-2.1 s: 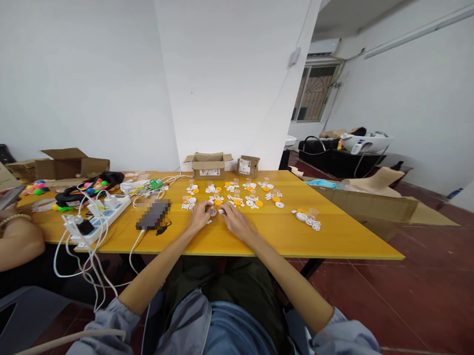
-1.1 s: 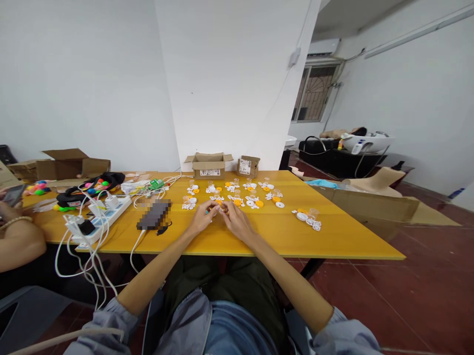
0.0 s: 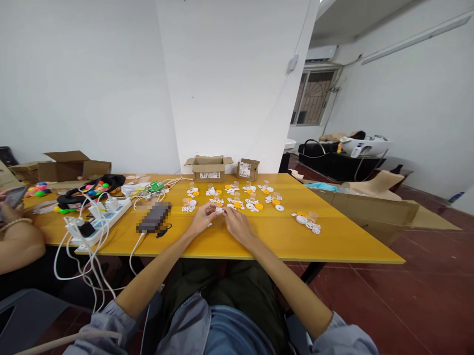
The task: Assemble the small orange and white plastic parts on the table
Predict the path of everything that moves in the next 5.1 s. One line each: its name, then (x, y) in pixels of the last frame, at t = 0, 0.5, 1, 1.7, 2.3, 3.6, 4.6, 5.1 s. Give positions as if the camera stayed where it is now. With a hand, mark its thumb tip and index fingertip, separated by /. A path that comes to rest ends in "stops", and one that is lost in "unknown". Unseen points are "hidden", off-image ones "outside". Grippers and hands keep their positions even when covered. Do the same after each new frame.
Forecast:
left hand: (222, 212)/(220, 210) (224, 214)/(222, 211) (223, 215)/(222, 211) (223, 214)/(224, 212) (223, 216)/(224, 212) (222, 216)/(223, 213) (223, 212)/(223, 214) (224, 215)/(221, 220)
right hand: (224, 215)/(219, 214) (223, 214)/(222, 217) (223, 213)/(222, 217) (223, 212)/(223, 220) (223, 212)/(224, 221) stops

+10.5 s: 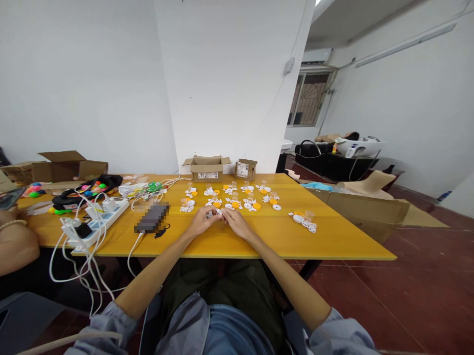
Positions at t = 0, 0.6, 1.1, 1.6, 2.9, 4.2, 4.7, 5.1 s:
right hand: (219, 209)/(222, 222) (214, 217)/(219, 220) (218, 214)/(218, 221) (218, 216)/(215, 219) stops

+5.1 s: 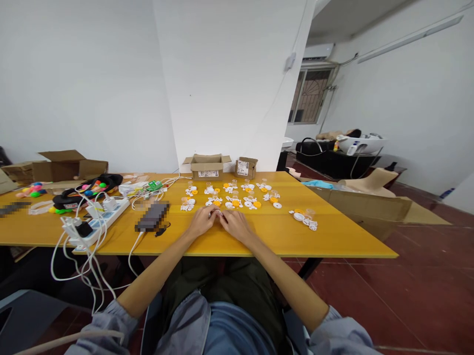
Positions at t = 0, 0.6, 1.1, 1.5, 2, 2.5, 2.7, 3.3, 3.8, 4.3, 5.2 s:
right hand: (218, 216)/(219, 218) (218, 217)/(216, 219) (218, 216)/(216, 218) (219, 215)/(217, 221) (220, 217)/(219, 223) (218, 216)/(218, 224) (216, 214)/(220, 226) (215, 213)/(223, 222) (215, 214)/(217, 212) (215, 216)/(219, 214) (228, 216)/(224, 214)

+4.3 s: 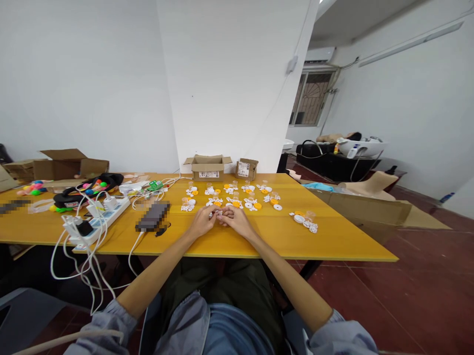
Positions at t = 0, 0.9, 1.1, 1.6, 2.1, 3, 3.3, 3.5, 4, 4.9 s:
white round plastic housing: hidden hidden hidden hidden (212, 214) (213, 214) (214, 209) (211, 205) (205, 202) (202, 199)
left hand: (217, 213)/(224, 212) (221, 215)/(226, 215) (223, 219)/(227, 218) (224, 222)/(229, 217) (212, 215)/(220, 210) (215, 215)/(216, 213) (214, 208)/(215, 209) (212, 204)/(213, 205) (208, 199)/(209, 204) (201, 197)/(202, 202)
right hand: (215, 217)/(219, 215) (229, 217)/(225, 215) (229, 220)/(226, 220) (234, 214)/(228, 213) (235, 215)/(225, 206) (223, 218)/(221, 222) (219, 221)/(216, 220) (214, 227)/(210, 224) (212, 229)/(210, 226) (215, 224)/(210, 224)

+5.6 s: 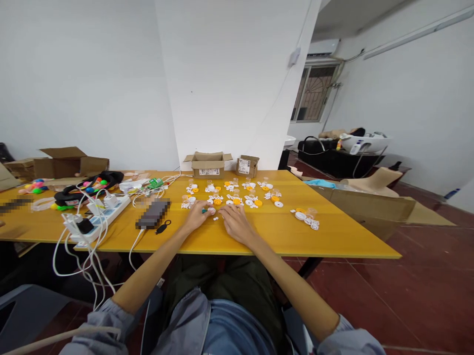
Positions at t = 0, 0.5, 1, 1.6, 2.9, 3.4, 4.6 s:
small teal plastic piece: (204, 210) (205, 213) (205, 213) (206, 214) (210, 216) stops
left hand: (213, 211)/(213, 210) (200, 211)/(208, 208) (202, 215)/(212, 211) (208, 218)/(217, 214) stops
right hand: (224, 218)/(215, 216) (235, 212)/(227, 207) (235, 209)/(228, 206) (232, 209)/(225, 208) (217, 222)/(211, 222) (221, 219)/(211, 217) (222, 223)/(212, 223)

